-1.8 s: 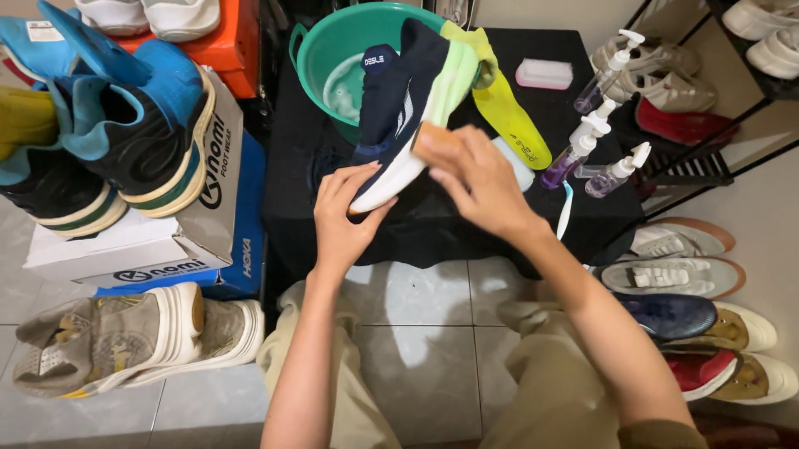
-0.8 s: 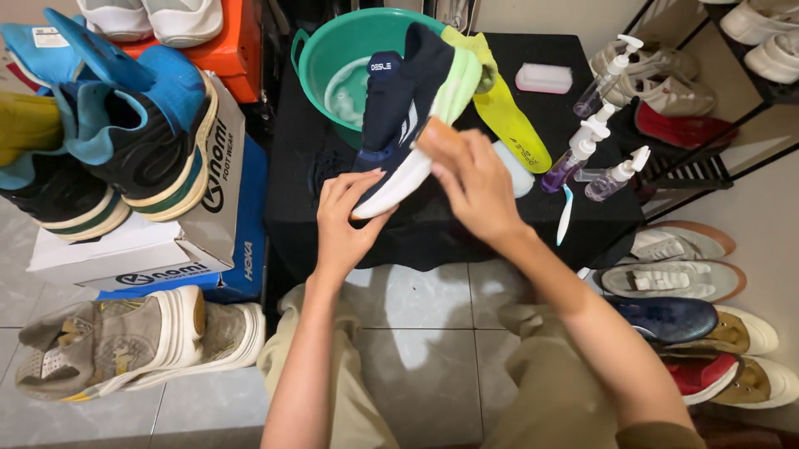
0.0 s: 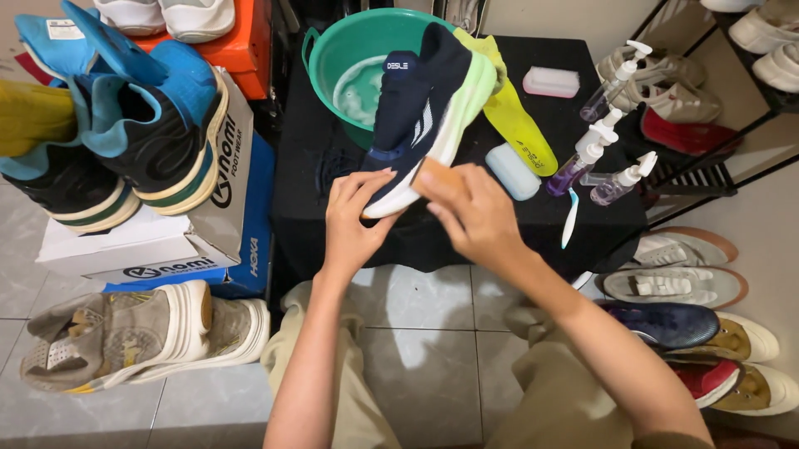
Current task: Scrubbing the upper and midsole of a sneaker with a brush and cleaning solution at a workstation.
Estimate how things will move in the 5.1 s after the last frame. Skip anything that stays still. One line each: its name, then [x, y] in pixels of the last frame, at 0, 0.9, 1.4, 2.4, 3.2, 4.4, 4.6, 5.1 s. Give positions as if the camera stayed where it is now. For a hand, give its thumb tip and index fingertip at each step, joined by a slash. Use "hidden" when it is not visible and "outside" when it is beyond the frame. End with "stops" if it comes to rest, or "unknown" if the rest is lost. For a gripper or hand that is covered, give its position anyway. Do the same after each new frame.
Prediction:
wooden scrub brush: [437, 180] [443, 171] [475, 89] [467, 103] [406, 217] [408, 195] [448, 128] [450, 127]
right hand: [431, 207]/[424, 179] [437, 195]/[436, 166] [469, 109]/[476, 82] [463, 123]/[465, 98] [402, 242]/[387, 220] [386, 217]/[408, 186] [441, 151]/[450, 129] [440, 152]/[446, 120]

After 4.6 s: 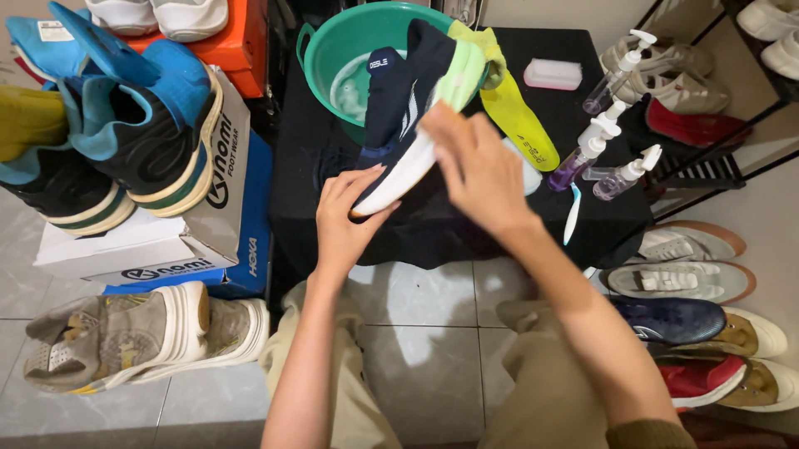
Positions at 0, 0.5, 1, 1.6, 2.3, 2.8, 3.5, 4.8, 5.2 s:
wooden scrub brush: [443, 123] [445, 122] [439, 141] [436, 135] [466, 89] [418, 197] [459, 112] [428, 168] [443, 145]
right hand: [437, 147]/[445, 125] [436, 149]/[442, 116] [435, 169]/[441, 144] [427, 162]/[433, 131] [460, 112]/[464, 76] [403, 220]/[416, 193] [449, 135]/[454, 108] [418, 197]/[419, 163] [433, 170]/[446, 143]

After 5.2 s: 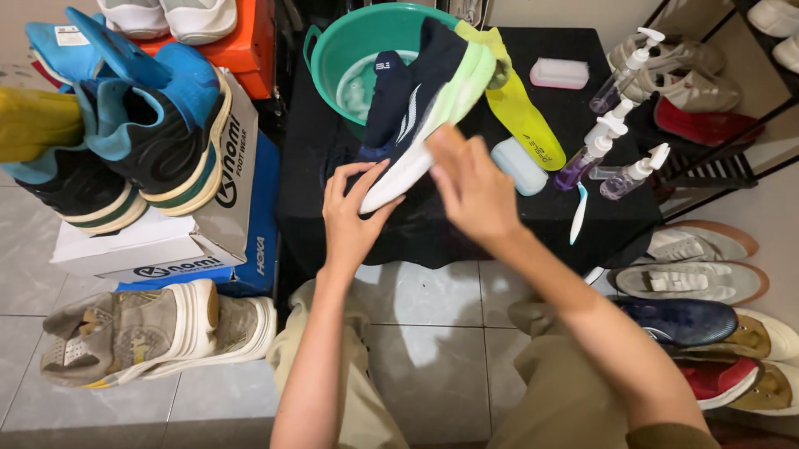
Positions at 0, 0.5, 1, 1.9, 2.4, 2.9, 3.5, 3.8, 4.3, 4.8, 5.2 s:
wooden scrub brush: [446, 145] [446, 146] [433, 150] [418, 197] [464, 98] [405, 210] [465, 123] [419, 199] [467, 126] [437, 180] [432, 171]
left hand: [401, 198]/[385, 163] [400, 196]/[385, 160] [400, 198]/[388, 162] [399, 206]/[398, 170] [407, 193]/[378, 150] [401, 203]/[350, 148] [417, 199]/[342, 144] [406, 209]/[343, 149] [414, 200]/[339, 143] stops
right hand: [436, 170]/[449, 143] [431, 174]/[447, 145] [422, 176]/[436, 153] [403, 220]/[411, 200] [453, 124]/[461, 89] [395, 233]/[383, 209] [449, 144]/[462, 113] [406, 221]/[409, 195] [455, 144]/[463, 115] [427, 207]/[424, 175] [419, 198]/[420, 169]

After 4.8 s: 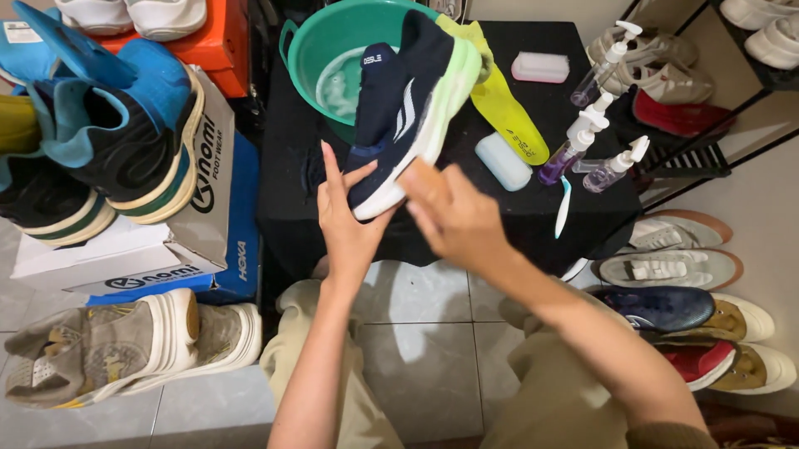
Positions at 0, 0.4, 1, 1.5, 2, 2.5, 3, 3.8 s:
wooden scrub brush: [422, 180] [417, 170] [437, 147] [402, 190] [449, 102] [402, 185] [455, 89] [397, 210]
left hand: [398, 201]/[321, 144] [397, 197]/[314, 143] [398, 196]/[336, 144] [389, 208]/[338, 145] [399, 193]/[344, 145] [395, 204]/[347, 147] [405, 197]/[370, 153] [394, 199]/[358, 153]
right hand: [412, 207]/[409, 175] [405, 198]/[404, 168] [425, 173]/[435, 144] [383, 216]/[401, 183] [437, 126]/[444, 98] [381, 213]/[405, 181] [445, 110]/[451, 84] [384, 238]/[373, 211]

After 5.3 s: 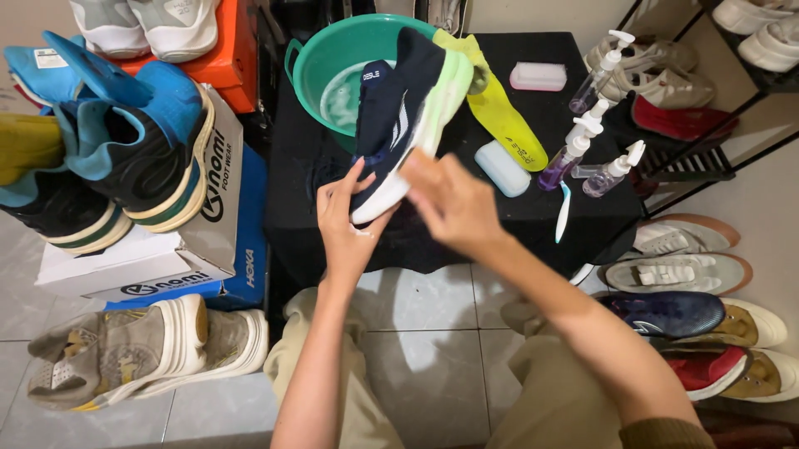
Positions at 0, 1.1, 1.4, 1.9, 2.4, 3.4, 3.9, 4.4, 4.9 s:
wooden scrub brush: [422, 171] [452, 138] [441, 156] [441, 144] [411, 188] [393, 215] [434, 149] [393, 208] [417, 176]
left hand: [395, 203]/[361, 158] [397, 204]/[362, 159] [399, 203]/[365, 161] [396, 202]/[358, 155] [393, 208]/[361, 160] [386, 204]/[360, 160] [398, 202]/[360, 157] [382, 211]/[358, 159] [395, 205]/[331, 152]
right hand: [405, 196]/[421, 175] [440, 158]/[448, 131] [430, 182]/[438, 157] [430, 167]/[436, 138] [401, 216]/[411, 191] [381, 239]/[377, 214] [422, 175]/[427, 145] [375, 232]/[392, 205] [405, 202]/[408, 172]

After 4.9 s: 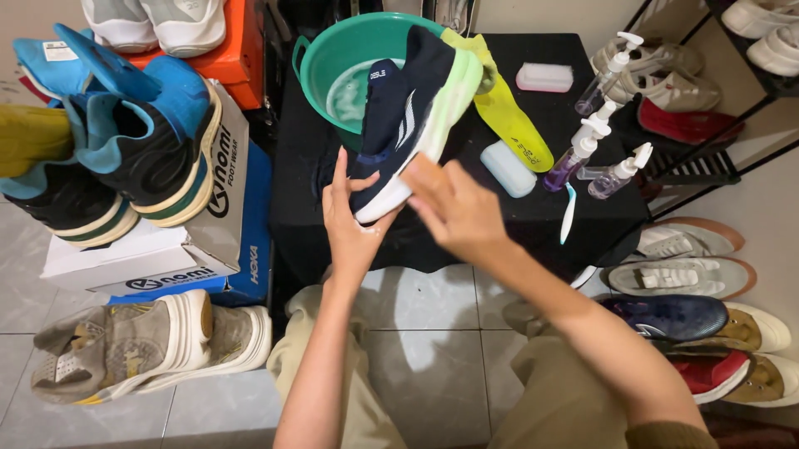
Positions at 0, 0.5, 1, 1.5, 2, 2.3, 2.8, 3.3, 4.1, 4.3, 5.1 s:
navy sneaker with white and green sole: [412, 122] [413, 124] [409, 125] [416, 137] stops
wooden scrub brush: [424, 176] [459, 128] [446, 142] [409, 200] [436, 167] [415, 187] [426, 181] [465, 124] [463, 118] [431, 161] [439, 144]
left hand: [401, 204]/[340, 150] [407, 206]/[375, 164] [404, 202]/[378, 163] [382, 219]/[382, 171] [395, 209]/[381, 166] [392, 214]/[382, 169] [393, 214]/[384, 168] [397, 212]/[385, 167] [399, 210]/[383, 168] stops
right hand: [412, 201]/[416, 172] [444, 150]/[453, 119] [431, 169]/[440, 136] [399, 222]/[391, 199] [422, 190]/[430, 163] [406, 210]/[409, 185] [412, 203]/[421, 180] [451, 145]/[452, 122] [453, 140]/[452, 110] [422, 185]/[424, 155] [430, 167]/[430, 135]

